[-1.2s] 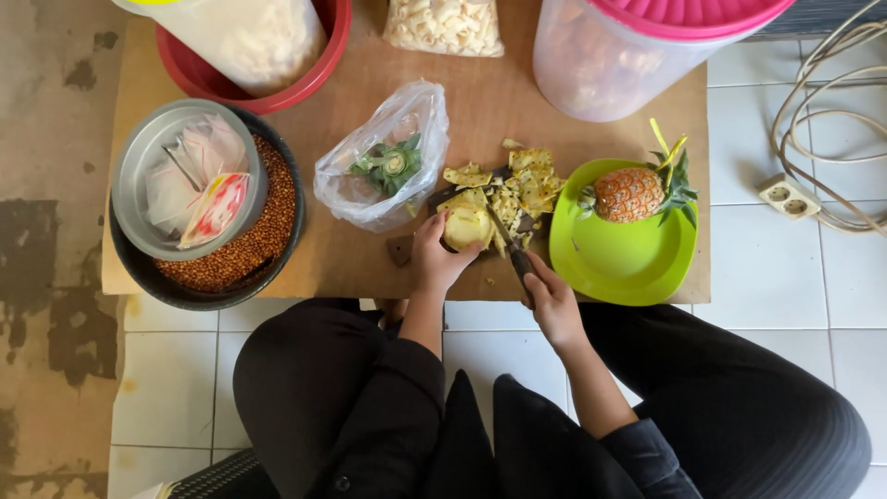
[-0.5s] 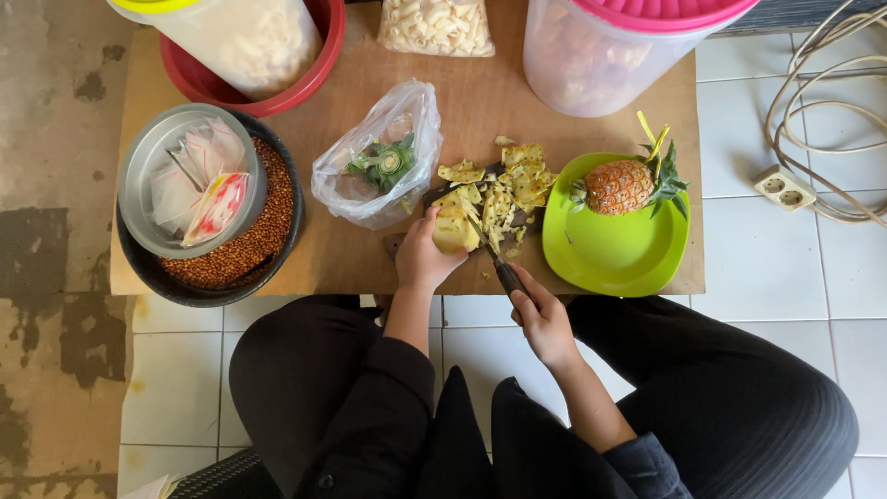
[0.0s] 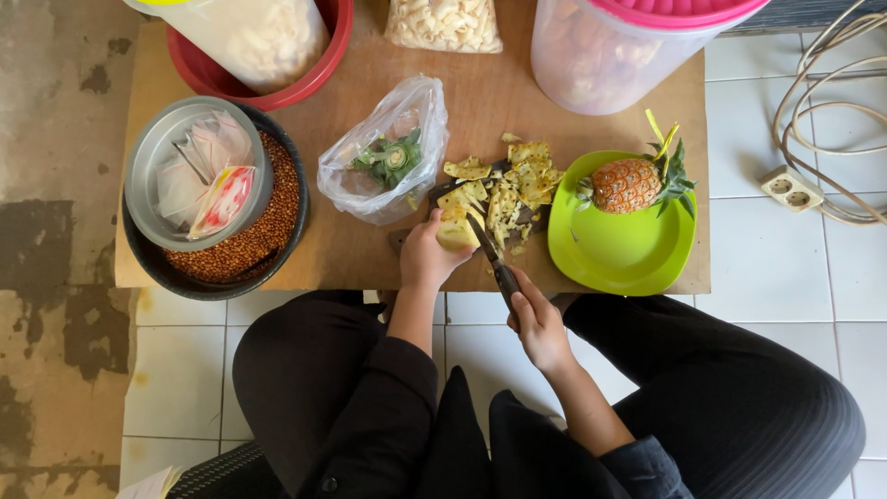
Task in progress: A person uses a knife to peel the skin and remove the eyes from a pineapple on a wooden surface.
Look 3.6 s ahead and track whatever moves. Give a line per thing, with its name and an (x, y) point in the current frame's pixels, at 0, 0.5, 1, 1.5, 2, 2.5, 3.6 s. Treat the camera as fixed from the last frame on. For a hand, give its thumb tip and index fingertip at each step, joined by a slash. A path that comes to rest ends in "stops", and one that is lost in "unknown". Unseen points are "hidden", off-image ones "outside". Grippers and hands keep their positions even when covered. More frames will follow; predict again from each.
dark-handled knife: (496, 262) (488, 253) (493, 250) (488, 242) (488, 239) (498, 243) (505, 231)
strip of pineapple peel: (466, 193) (466, 193) (466, 193) (466, 193) (466, 193) (435, 201) hidden
left hand: (472, 250)/(438, 211) (474, 248)/(442, 210) (472, 249)/(440, 210) (471, 252)/(441, 211) (474, 252)/(445, 210) (465, 255)/(435, 212) (448, 237)/(430, 206)
right hand: (518, 295)/(510, 270) (500, 290)/(500, 260) (518, 275)/(504, 254) (511, 267)/(500, 249) (516, 263)/(495, 268) (505, 266)/(508, 244) (578, 248)/(599, 226)

